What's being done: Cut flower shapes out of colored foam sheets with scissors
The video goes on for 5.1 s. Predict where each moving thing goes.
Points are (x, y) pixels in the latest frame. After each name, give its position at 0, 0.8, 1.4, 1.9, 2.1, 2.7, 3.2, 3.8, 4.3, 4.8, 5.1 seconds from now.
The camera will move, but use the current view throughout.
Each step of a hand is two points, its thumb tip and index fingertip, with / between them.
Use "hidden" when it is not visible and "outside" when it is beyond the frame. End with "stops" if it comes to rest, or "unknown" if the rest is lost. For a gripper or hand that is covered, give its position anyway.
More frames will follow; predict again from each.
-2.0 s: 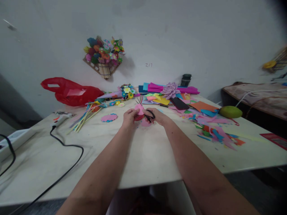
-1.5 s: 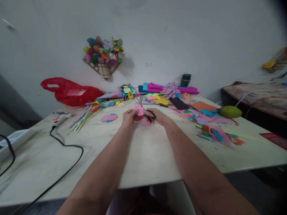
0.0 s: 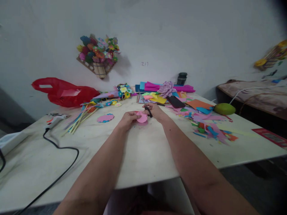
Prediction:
black-handled scissors: (147, 107) (147, 108) (150, 106) (146, 108) (145, 108) (146, 106) (146, 107) (145, 107) (147, 110) (148, 116) (146, 118)
pink foam flower cutout: (142, 117) (139, 113) (139, 113) (143, 120) (143, 121) (138, 114) (138, 114) (138, 113) (129, 109) stops
left hand: (142, 116)/(139, 117) (140, 113)/(136, 115) (139, 113)/(135, 115) (143, 119)/(140, 119) (143, 120)/(140, 120) (140, 115)/(137, 115) (141, 115)/(137, 115) (140, 114)/(139, 114) (131, 109)/(130, 108) (128, 109)/(126, 108) (129, 110)/(129, 108)
right hand: (141, 112)/(143, 107) (145, 113)/(143, 107) (146, 110)/(146, 105) (142, 113)/(142, 107) (143, 114)/(141, 108) (141, 111)/(143, 106) (141, 112)/(142, 107) (140, 111)/(142, 106) (142, 113)/(146, 115) (147, 121)/(149, 121) (146, 123)/(147, 122)

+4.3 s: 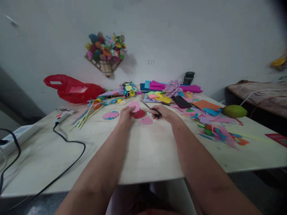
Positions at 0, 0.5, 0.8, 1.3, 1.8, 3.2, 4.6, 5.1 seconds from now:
black-handled scissors: (152, 109) (153, 115) (151, 117) (150, 117) stops
right hand: (147, 112)/(151, 114) (152, 119)/(154, 120) (150, 122)/(152, 121) (148, 123)/(150, 122) (147, 123)/(148, 122) stops

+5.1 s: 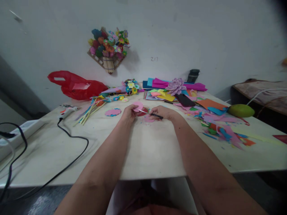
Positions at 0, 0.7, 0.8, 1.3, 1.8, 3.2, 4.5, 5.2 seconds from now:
left hand: (137, 106)/(136, 104) (138, 107)/(137, 105) (138, 107)/(137, 105) (140, 108)/(138, 107) (140, 108)/(139, 106) (138, 102)/(136, 103) (142, 102)/(140, 103) (142, 102)/(140, 103)
right hand: (148, 120)/(150, 118) (148, 120)/(149, 118) (148, 120)/(149, 118) (149, 121)/(148, 118) (149, 122)/(148, 119) (148, 118)/(148, 116) (143, 107)/(142, 108) (143, 107)/(142, 108)

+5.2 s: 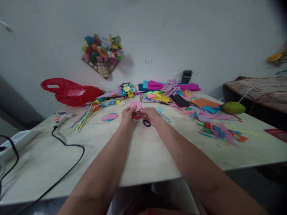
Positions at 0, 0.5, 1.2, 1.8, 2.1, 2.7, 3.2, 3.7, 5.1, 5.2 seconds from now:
pink foam flower cutout: (136, 106) (136, 106) (137, 107) (139, 108) (141, 111) (141, 109) (141, 109) (141, 109) (134, 107) (134, 107)
left hand: (138, 105)/(136, 106) (138, 105)/(136, 106) (138, 106)/(137, 107) (141, 108)/(139, 109) (144, 111)/(142, 112) (145, 112)/(144, 113) (146, 111)/(144, 114) (142, 109)/(140, 111) (135, 107)/(132, 109) (134, 107)/(131, 109)
right hand: (139, 110)/(138, 111) (140, 107)/(139, 110) (140, 109)/(141, 110) (144, 103)/(144, 107) (140, 108)/(143, 110) (142, 106)/(144, 109) (143, 106)/(144, 110) (143, 105)/(144, 108) (148, 121)/(146, 117) (148, 120)/(146, 116)

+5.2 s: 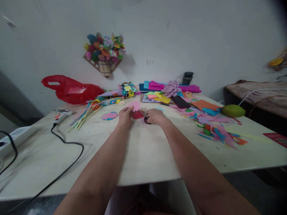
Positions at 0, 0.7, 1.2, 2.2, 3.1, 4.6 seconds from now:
black-handled scissors: (145, 116) (148, 110) (144, 112) (151, 116) stops
right hand: (148, 120)/(146, 116) (145, 111)/(145, 109) (142, 113)/(146, 118) (149, 121)/(152, 122) stops

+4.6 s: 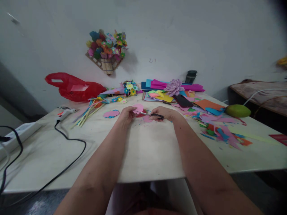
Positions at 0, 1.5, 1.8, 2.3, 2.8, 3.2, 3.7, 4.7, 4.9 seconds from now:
black-handled scissors: (150, 115) (155, 112) (151, 111) (148, 110) stops
pink foam flower cutout: (138, 109) (134, 105) stops
left hand: (136, 109)/(135, 107) (132, 105)/(130, 105) stops
right hand: (149, 120)/(152, 120) (153, 116)/(159, 119) (149, 114)/(153, 118) (144, 113)/(150, 117) (143, 112)/(148, 116) (144, 110)/(145, 115) stops

